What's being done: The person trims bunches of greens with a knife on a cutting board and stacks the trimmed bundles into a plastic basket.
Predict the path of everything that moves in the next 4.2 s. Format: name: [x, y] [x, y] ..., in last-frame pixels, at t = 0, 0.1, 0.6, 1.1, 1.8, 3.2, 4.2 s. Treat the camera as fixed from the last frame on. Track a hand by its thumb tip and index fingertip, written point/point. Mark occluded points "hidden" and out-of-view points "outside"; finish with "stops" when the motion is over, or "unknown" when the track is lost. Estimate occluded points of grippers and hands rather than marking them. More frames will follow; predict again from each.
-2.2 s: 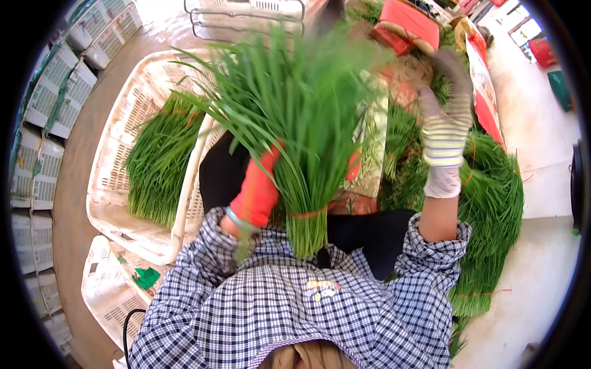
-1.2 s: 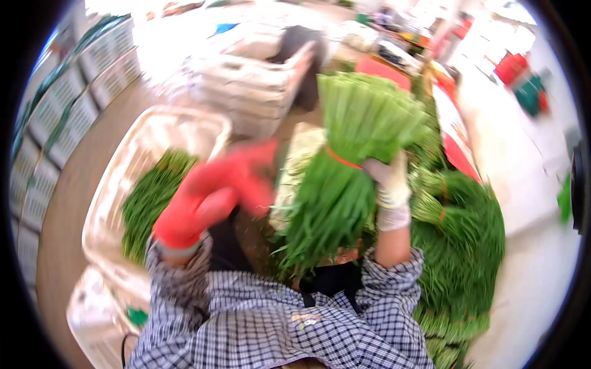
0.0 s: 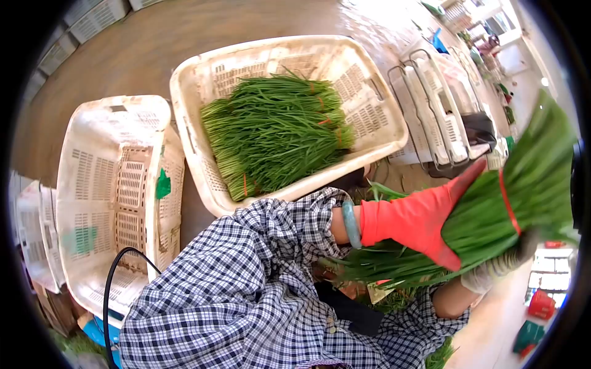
bundle of green chives with red tie: [480, 217] [476, 186] [457, 150] [452, 99] [266, 101] [259, 97] [274, 85]
left hand: [450, 271]/[482, 156] [452, 241]/[455, 129] [438, 196]/[441, 107] [231, 59]/[212, 47] [220, 58]/[207, 45] [232, 63]/[224, 49] [312, 150]/[324, 142]
right hand: [503, 218]/[516, 189] [501, 180]/[517, 150] [466, 163]/[491, 138] [447, 104]/[460, 64] [236, 99]/[221, 90] [234, 98]/[224, 94] [417, 329]/[427, 325]

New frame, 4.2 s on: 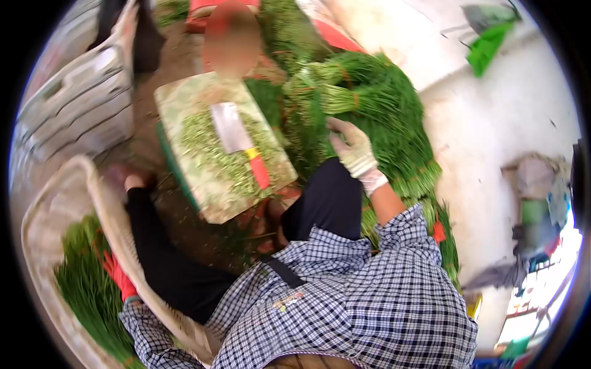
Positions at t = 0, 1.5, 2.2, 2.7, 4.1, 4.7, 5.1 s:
bundle of green chives with red tie: hidden [372, 189] [378, 182] [407, 175] [223, 170] [220, 184] [219, 186]
left hand: [124, 262]/[113, 248] [158, 223]/[135, 212] [250, 195]/[244, 172] [272, 202]/[263, 185] [203, 216]/[196, 197] [225, 220]/[213, 202] [192, 225]/[187, 203]
right hand: [334, 141]/[332, 124] [371, 207]/[385, 191] [383, 196]/[390, 176] [430, 185]/[424, 159] [264, 122]/[260, 114] [249, 192]/[270, 119] [251, 144]/[265, 110]

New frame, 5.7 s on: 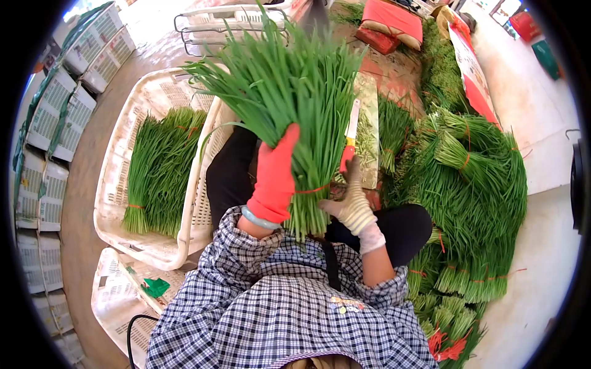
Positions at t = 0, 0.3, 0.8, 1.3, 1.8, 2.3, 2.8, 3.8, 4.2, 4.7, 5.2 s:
bundle of green chives with red tie: [305, 134] [351, 130] [335, 142] [306, 136] [287, 137] [280, 129] [287, 132] [306, 129] [309, 133] [319, 139] [327, 145]
left hand: [298, 129]/[300, 120] [324, 178]/[325, 144] [329, 162]/[325, 141] [287, 141]/[298, 136] [265, 132]/[282, 126] [254, 131]/[270, 122] [260, 139]/[276, 130] [286, 155]/[285, 142] [297, 161]/[294, 147] [309, 170]/[304, 154] [315, 173]/[309, 157]
right hand: [322, 193]/[342, 163] [348, 186]/[337, 167] [368, 145]/[358, 131] [349, 150]/[358, 142] [377, 169]/[377, 166] [310, 185]/[309, 177] [331, 149]/[323, 130] [426, 118]/[456, 112] [357, 105]/[358, 95] [330, 94]/[331, 77] [333, 98]/[329, 80]

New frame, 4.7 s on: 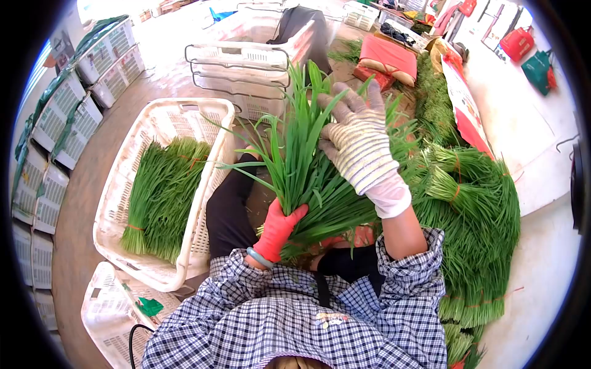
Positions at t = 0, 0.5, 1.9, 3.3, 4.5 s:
bundle of green chives with red tie: [314, 180] [321, 185] [285, 165] [280, 178] [281, 155]
left hand: [304, 207]/[300, 193] [309, 210]/[305, 195] [247, 172]/[262, 163] [250, 178]/[270, 172] [246, 169]/[260, 155]
right hand: [325, 140]/[325, 126] [327, 144]/[324, 128] [339, 170]/[337, 175] [325, 222]/[321, 204] [332, 209]/[337, 172]

